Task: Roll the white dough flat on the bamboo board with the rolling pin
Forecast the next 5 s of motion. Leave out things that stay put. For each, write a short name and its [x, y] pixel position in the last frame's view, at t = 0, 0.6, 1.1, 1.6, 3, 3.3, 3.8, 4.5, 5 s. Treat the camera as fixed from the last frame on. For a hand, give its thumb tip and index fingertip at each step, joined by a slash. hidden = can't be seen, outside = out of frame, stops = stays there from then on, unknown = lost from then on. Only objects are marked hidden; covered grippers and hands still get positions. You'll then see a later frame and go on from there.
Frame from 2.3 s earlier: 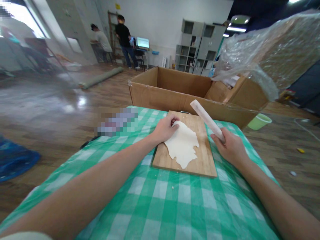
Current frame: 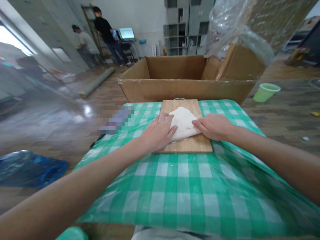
pale wooden rolling pin: [182, 135] [181, 137] [183, 138] [184, 139] [189, 141] [190, 138] [182, 131] [188, 137] [179, 132]
left hand: [176, 128]/[175, 119] [174, 129]/[175, 118] [174, 130]/[177, 118] [178, 133]/[178, 120] [188, 144]/[185, 125] [187, 139]/[184, 120] [177, 122]/[174, 115] [190, 136]/[185, 120] [178, 119]/[175, 112]
right hand: [193, 124]/[203, 131] [192, 123]/[197, 127] [194, 125]/[199, 130] [194, 126]/[199, 130] [198, 132]/[196, 121] [198, 139]/[194, 124] [184, 118]/[184, 109] [196, 131]/[191, 119] [186, 120]/[185, 114]

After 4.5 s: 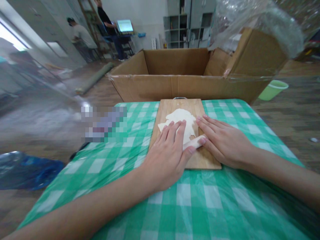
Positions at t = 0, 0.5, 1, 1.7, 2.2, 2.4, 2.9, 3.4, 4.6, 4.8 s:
pale wooden rolling pin: [190, 146] [179, 138] [187, 146] [187, 138] [188, 135] [190, 137] [197, 143] [208, 128] [191, 140] [189, 136]
white dough sheet: [182, 127] [179, 130] [184, 129] [185, 131] [184, 129] [186, 127] [183, 127] [178, 133] [173, 143] [174, 143]
left hand: [194, 147]/[187, 124] [178, 122]/[174, 112] [189, 140]/[187, 119] [183, 121]/[185, 110] [182, 125]/[180, 113] [188, 130]/[183, 113] [191, 130]/[194, 119] [183, 122]/[180, 110] [176, 127]/[177, 122] [185, 127]/[184, 122]
right hand: [200, 139]/[194, 122] [188, 124]/[186, 116] [196, 145]/[192, 126] [201, 131]/[198, 123] [197, 121]/[194, 115] [202, 127]/[200, 115] [209, 147]/[214, 141] [224, 138]/[235, 148] [211, 135]/[216, 144] [208, 134]/[210, 137]

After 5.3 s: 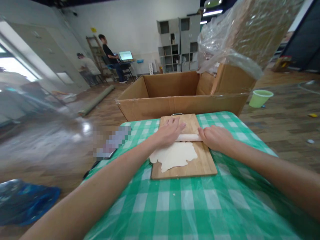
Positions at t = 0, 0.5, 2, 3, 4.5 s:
pale wooden rolling pin: [186, 138] [189, 148] [187, 126] [191, 129] [191, 146]
white dough sheet: [174, 154] [175, 156] [172, 150] [179, 147] [186, 141]
left hand: [182, 128]/[183, 125] [186, 138]/[183, 127] [159, 146]/[151, 147] [176, 129]/[173, 123] [187, 140]/[184, 128]
right hand: [202, 135]/[202, 134] [199, 153]/[209, 152] [199, 122]/[204, 133] [209, 122]/[205, 130] [203, 136]/[208, 141]

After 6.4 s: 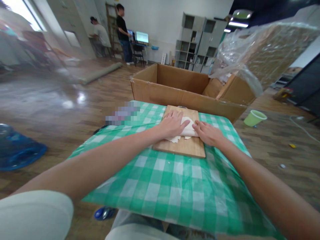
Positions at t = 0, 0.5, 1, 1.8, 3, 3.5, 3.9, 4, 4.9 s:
pale wooden rolling pin: [187, 133] [186, 130] [187, 141] [172, 127] [172, 130] [171, 122] [170, 119] stops
white dough sheet: [183, 129] [179, 132] [184, 128] [175, 132] stops
left hand: [189, 122]/[184, 115] [185, 118]/[184, 118] [182, 137]/[181, 126] [171, 112]/[166, 108] [173, 122]/[168, 116] [174, 109]/[170, 108] [171, 102]/[168, 103] [171, 102]/[168, 103] [173, 108]/[170, 107]

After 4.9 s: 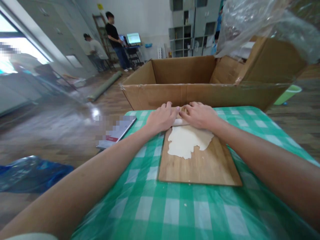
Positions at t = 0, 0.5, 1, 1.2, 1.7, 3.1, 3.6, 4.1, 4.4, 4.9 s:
pale wooden rolling pin: [179, 122] [179, 119] [180, 135] [179, 142] [180, 145] [181, 119] [183, 124] [188, 143] [188, 150] [189, 144]
left hand: [178, 110]/[174, 108] [176, 112]/[178, 108] [183, 134]/[175, 122] [182, 154]/[173, 138] [182, 156]/[173, 132] [177, 104]/[179, 99] [183, 117]/[181, 114] [196, 164]/[184, 134] [200, 185]/[185, 144] [195, 166]/[183, 135]
right hand: [180, 111]/[186, 111] [180, 110]/[185, 109] [182, 137]/[190, 120] [180, 163]/[190, 133] [183, 157]/[189, 135] [186, 109]/[183, 105] [184, 117]/[190, 113] [193, 163]/[202, 134] [197, 180]/[204, 145] [195, 160]/[200, 132]

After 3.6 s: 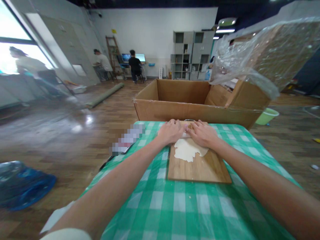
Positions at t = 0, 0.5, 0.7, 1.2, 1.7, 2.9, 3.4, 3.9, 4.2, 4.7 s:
pale wooden rolling pin: [185, 135] [190, 150] [191, 154] [191, 151] [189, 137] [183, 128] [184, 129] [191, 134] [196, 143] [200, 153]
white dough sheet: [189, 147] [193, 145] [195, 146] [194, 145] [191, 148] [190, 146] [189, 145] [189, 146] [197, 141] [198, 145]
left hand: [185, 129]/[183, 127] [197, 166]/[187, 143] [201, 181]/[188, 150] [196, 168]/[186, 143] [190, 131]/[186, 122] [182, 111]/[181, 113] [182, 114]/[179, 118] unknown
right hand: [186, 129]/[191, 126] [195, 165]/[201, 143] [198, 179]/[203, 152] [197, 162]/[199, 142] [192, 127]/[192, 121] unknown

